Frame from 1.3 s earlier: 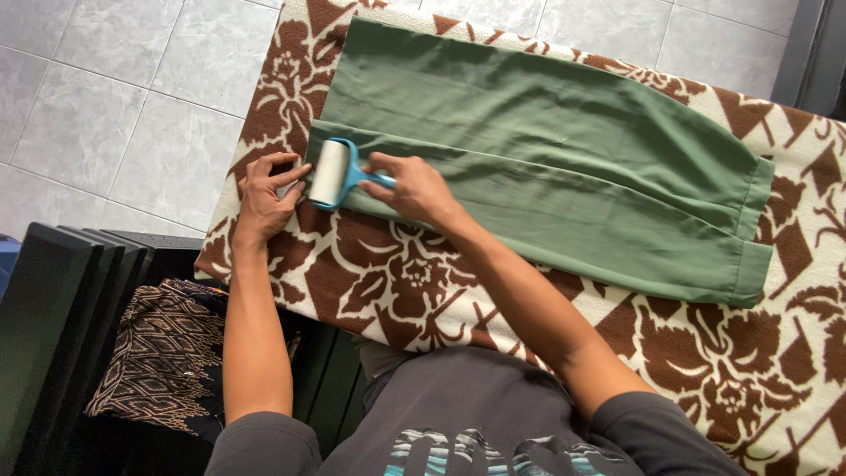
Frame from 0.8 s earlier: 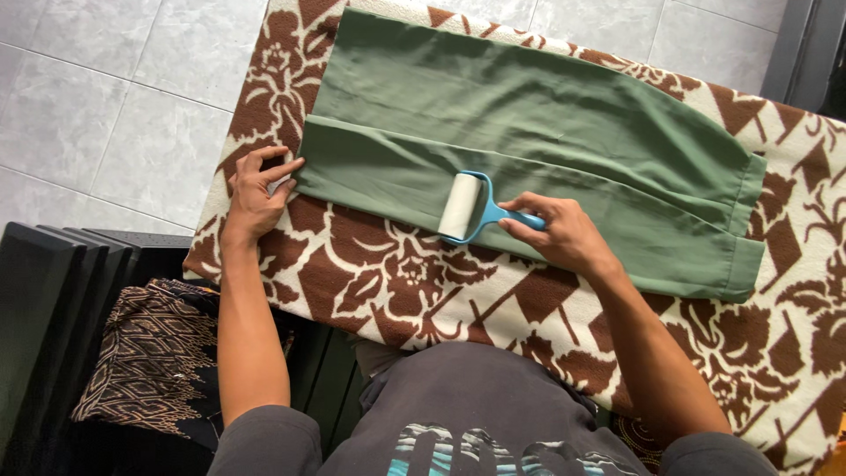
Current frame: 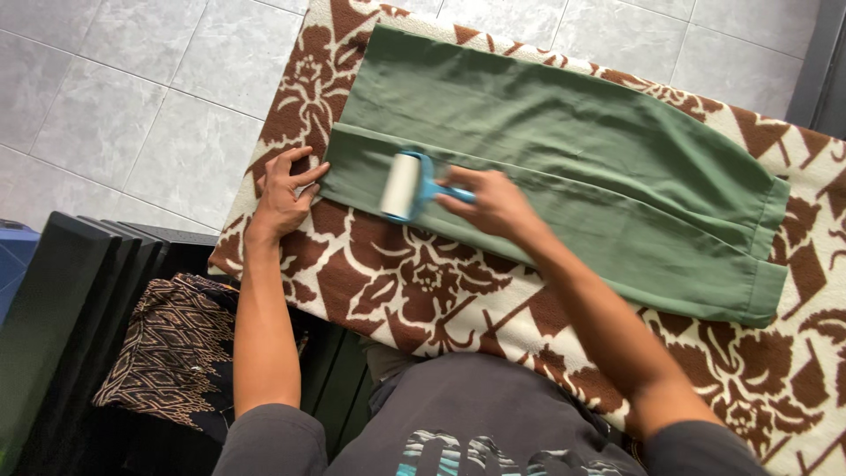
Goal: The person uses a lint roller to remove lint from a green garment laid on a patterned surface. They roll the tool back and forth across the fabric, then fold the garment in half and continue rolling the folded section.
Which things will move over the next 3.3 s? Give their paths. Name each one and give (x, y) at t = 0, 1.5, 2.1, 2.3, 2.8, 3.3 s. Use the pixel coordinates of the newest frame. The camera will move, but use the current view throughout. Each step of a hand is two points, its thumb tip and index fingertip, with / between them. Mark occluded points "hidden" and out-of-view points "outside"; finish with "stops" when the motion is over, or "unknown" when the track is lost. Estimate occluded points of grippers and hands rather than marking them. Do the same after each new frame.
blue and white lint roller: (414, 186) (478, 183) (423, 165) (506, 188) (390, 158) (467, 184)
left hand: (319, 190)/(329, 170) (321, 176)/(329, 153) (342, 151)/(347, 117) (342, 152)/(348, 119) (338, 151)/(346, 119) (334, 154)/(346, 119)
right hand: (437, 201)/(442, 190) (505, 197)/(506, 183) (446, 176)/(450, 164) (535, 202)/(535, 189) (410, 168)/(414, 154) (494, 197)/(500, 190)

